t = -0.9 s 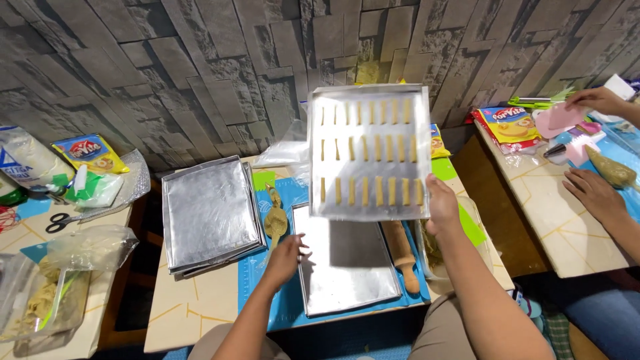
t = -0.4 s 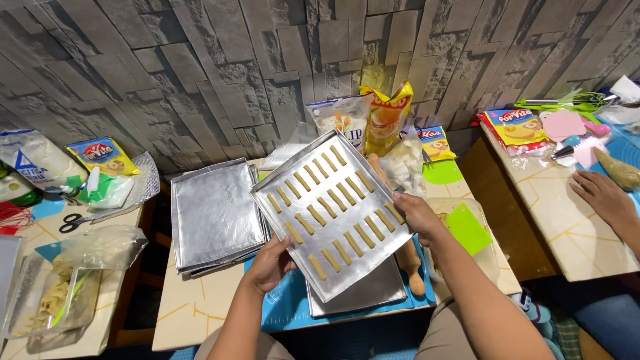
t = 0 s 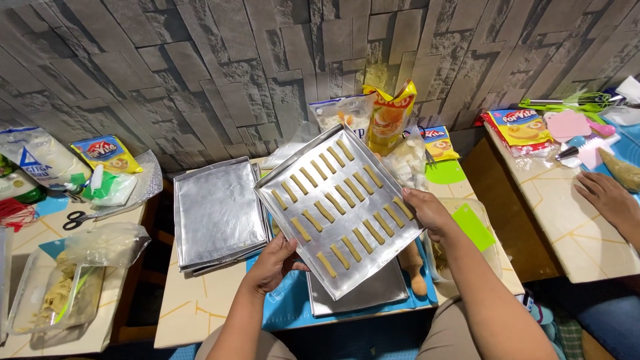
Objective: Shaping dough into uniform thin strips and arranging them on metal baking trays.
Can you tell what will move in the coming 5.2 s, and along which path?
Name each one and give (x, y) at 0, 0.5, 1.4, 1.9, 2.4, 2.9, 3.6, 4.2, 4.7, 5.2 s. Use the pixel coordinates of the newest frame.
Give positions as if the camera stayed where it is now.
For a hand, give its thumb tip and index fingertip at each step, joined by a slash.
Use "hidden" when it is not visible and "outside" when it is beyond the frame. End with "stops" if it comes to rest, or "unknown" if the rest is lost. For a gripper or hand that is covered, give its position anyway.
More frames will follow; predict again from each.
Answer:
metal baking tray with dough strips: (340, 210) (257, 167) (220, 193) stops
plastic piping bag of dough: (284, 224) (284, 224) (284, 224) (284, 224) (283, 212) (303, 207) (360, 221) (370, 221) (370, 218) (362, 218)
left hand: (295, 238)/(302, 223) (252, 215)/(249, 199) (226, 221)/(225, 225) (276, 222)/(272, 227) (287, 228)/(285, 211) (297, 222)/(298, 202) (365, 250)/(360, 246) (361, 256)/(361, 252) (356, 251)/(357, 260) (355, 260)/(357, 262)
right hand: (401, 187)/(392, 194) (417, 179)/(396, 184) (402, 186)/(386, 196) (397, 190)/(383, 199) (388, 199)/(376, 207) (367, 212)/(360, 216) (346, 226)/(365, 199) (350, 223)/(367, 227) (355, 218)/(360, 216) (345, 235)/(359, 225)

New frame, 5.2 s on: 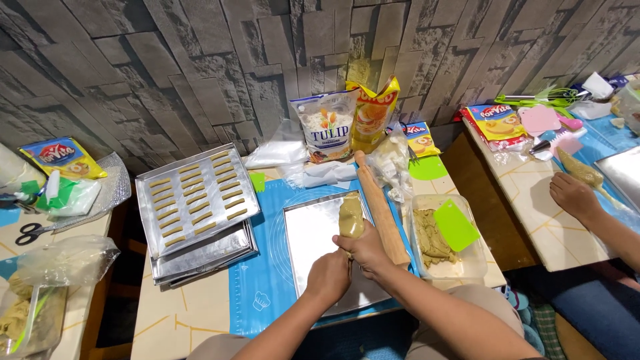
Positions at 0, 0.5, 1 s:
plastic piping bag of dough: (351, 221) (350, 214) (323, 237)
left hand: (343, 262)/(345, 264) (350, 258)/(350, 252) (323, 229)/(320, 216)
right hand: (333, 238)/(347, 227) (335, 231)/(343, 222) (314, 267)/(316, 241)

